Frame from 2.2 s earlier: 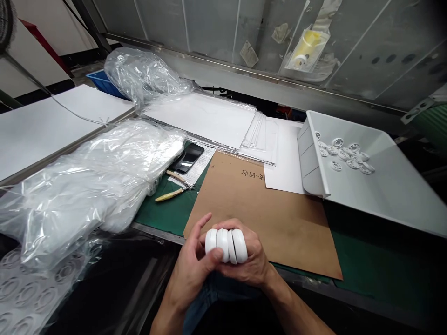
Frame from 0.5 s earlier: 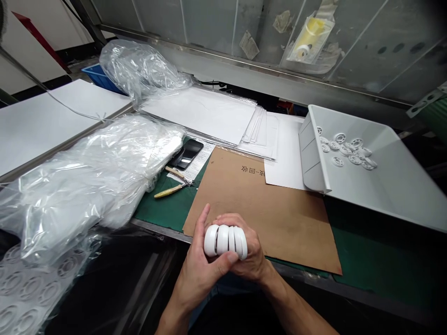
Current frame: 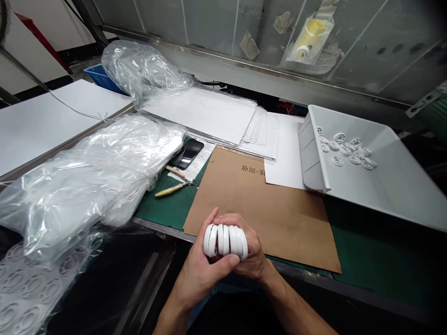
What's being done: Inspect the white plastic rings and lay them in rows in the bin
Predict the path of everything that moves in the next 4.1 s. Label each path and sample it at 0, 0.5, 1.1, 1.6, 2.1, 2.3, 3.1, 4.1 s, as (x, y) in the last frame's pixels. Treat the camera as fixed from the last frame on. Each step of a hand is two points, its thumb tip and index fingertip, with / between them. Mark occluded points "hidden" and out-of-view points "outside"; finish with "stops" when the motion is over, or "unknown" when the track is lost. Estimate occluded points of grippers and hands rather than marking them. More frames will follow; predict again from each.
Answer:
stack of white plastic rings: (226, 240) (227, 243) (230, 241) (235, 241) (238, 246) (244, 237) (234, 233) (232, 237)
white plastic ring: hidden hidden hidden (218, 238) (216, 244) (214, 243) (215, 249) (212, 246)
left hand: (236, 251)/(216, 212) (236, 249)/(218, 213) (237, 252)/(220, 215) (223, 245)/(223, 222) (222, 260)/(221, 232) (221, 257)/(213, 229) (222, 260)/(208, 237) (216, 259)/(204, 234)
right hand: (214, 263)/(217, 227) (216, 264)/(220, 227) (213, 266)/(222, 227) (216, 264)/(225, 227) (218, 269)/(221, 234) (221, 261)/(227, 226) (222, 251)/(219, 237) (218, 256)/(213, 243)

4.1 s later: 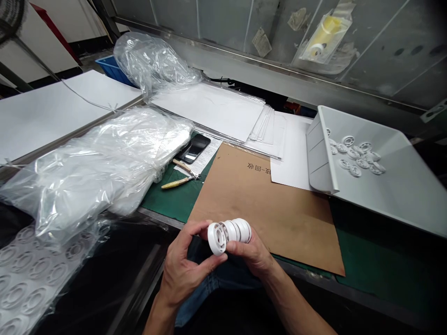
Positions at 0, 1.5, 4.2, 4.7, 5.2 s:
stack of white plastic rings: (238, 231) (237, 235) hidden hidden (121, 318)
white plastic ring: (217, 238) (209, 238) outside outside outside
left hand: (221, 251)/(210, 226) (216, 250)/(206, 231) outside outside outside

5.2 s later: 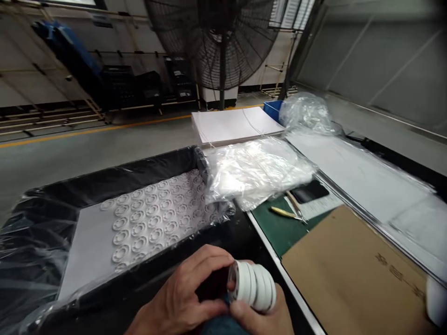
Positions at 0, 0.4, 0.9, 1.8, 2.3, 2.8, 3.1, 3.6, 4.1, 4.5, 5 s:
stack of white plastic rings: (253, 285) (290, 306) (291, 319) (292, 308) (296, 306) (294, 299) (293, 301) (291, 299) (289, 298) (289, 298) (295, 300)
white plastic ring: hidden (266, 297) (267, 298) (255, 276) (258, 279) (264, 284) (267, 286) (267, 286) (261, 284) (257, 283) (253, 283)
left hand: (229, 308)/(240, 267) (264, 317)/(268, 281) (276, 333)/(265, 277) (264, 297)/(250, 271) (270, 302)/(253, 271) (263, 300)/(263, 267) (267, 294)/(266, 268) (271, 302)/(261, 267) (265, 310)/(256, 269) (266, 309)/(253, 272) (260, 306)/(253, 273)
right hand: (232, 310)/(231, 285) (266, 333)/(264, 294) outside/(260, 309) (268, 329)/(264, 305) (275, 320)/(266, 297) (282, 295)/(268, 286) (280, 296)/(266, 286) (283, 294)/(264, 282) (282, 292)/(264, 285) (280, 295)/(265, 287) (286, 300)/(272, 294)

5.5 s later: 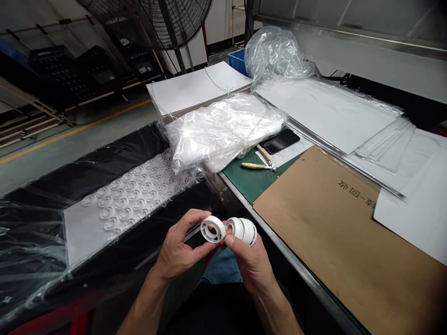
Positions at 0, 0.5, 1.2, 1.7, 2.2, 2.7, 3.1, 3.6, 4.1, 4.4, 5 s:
white plastic ring: (213, 229) (213, 230) (214, 232) (212, 233) (212, 239) (212, 240) (213, 241) (212, 241) (214, 243) stops
left hand: (214, 240)/(210, 217) (212, 238)/(214, 221) (214, 241)/(215, 225) (213, 241)/(214, 227) (212, 245)/(213, 231) (215, 249)/(214, 232) (212, 248)/(215, 234) (212, 251)/(214, 236) (218, 254)/(218, 235) (220, 232)/(214, 244) (210, 216)/(211, 246)
right hand: (225, 238)/(224, 230) (226, 231)/(225, 227) (224, 229)/(223, 225) (225, 231)/(223, 225) (222, 231)/(219, 224) (221, 231)/(217, 224) (220, 230)/(218, 224) (220, 235)/(219, 226) (222, 241)/(224, 222) (221, 242)/(225, 226) (223, 243)/(224, 222)

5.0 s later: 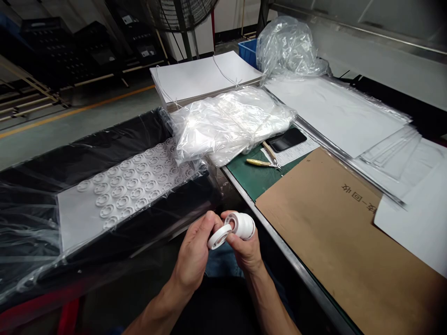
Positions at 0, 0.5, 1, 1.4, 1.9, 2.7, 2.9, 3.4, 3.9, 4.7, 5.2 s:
white plastic ring: (219, 236) (221, 236) (223, 233) (227, 234) (227, 237) (223, 234) (225, 234) (231, 235) (232, 236) (229, 239) (231, 242)
left hand: (215, 210)/(214, 240) (217, 216)/(215, 240) (226, 222)/(217, 238) (222, 237)/(223, 241) (222, 237)/(221, 241) (221, 239)/(217, 240) (221, 242)/(221, 240) (227, 244)/(229, 242) (229, 245)/(230, 243) (229, 220)/(224, 245) (231, 224)/(225, 246)
right hand: (225, 238)/(226, 217) (225, 236)/(226, 215) (225, 236)/(228, 216) (231, 232)/(232, 220) (230, 234)/(231, 220) (228, 234)/(230, 219) (231, 233)/(231, 220) (234, 230)/(226, 220) (234, 232)/(226, 221) (232, 233)/(224, 222) (233, 235)/(225, 222)

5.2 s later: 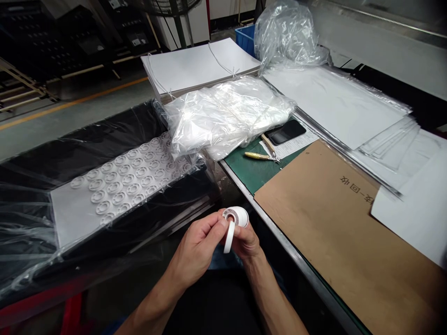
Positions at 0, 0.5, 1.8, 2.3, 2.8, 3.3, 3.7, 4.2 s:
stack of white plastic rings: (237, 217) (240, 218) (236, 220) (238, 215) (233, 220) (227, 226) (236, 219) (240, 217)
white plastic ring: (229, 236) (230, 240) (62, 194) (66, 202) (43, 192) (53, 190) (66, 188) (66, 188)
left hand: (229, 218)/(224, 240) (230, 221)/(225, 243) (91, 196)/(76, 189) (79, 200)/(74, 199) (78, 186)/(73, 183) (219, 249)/(219, 218) (212, 227)/(217, 209) (211, 224)/(215, 207)
right hand: (231, 230)/(223, 216) (233, 233)/(230, 223) (219, 220)/(225, 214) (222, 214)/(228, 209) unknown

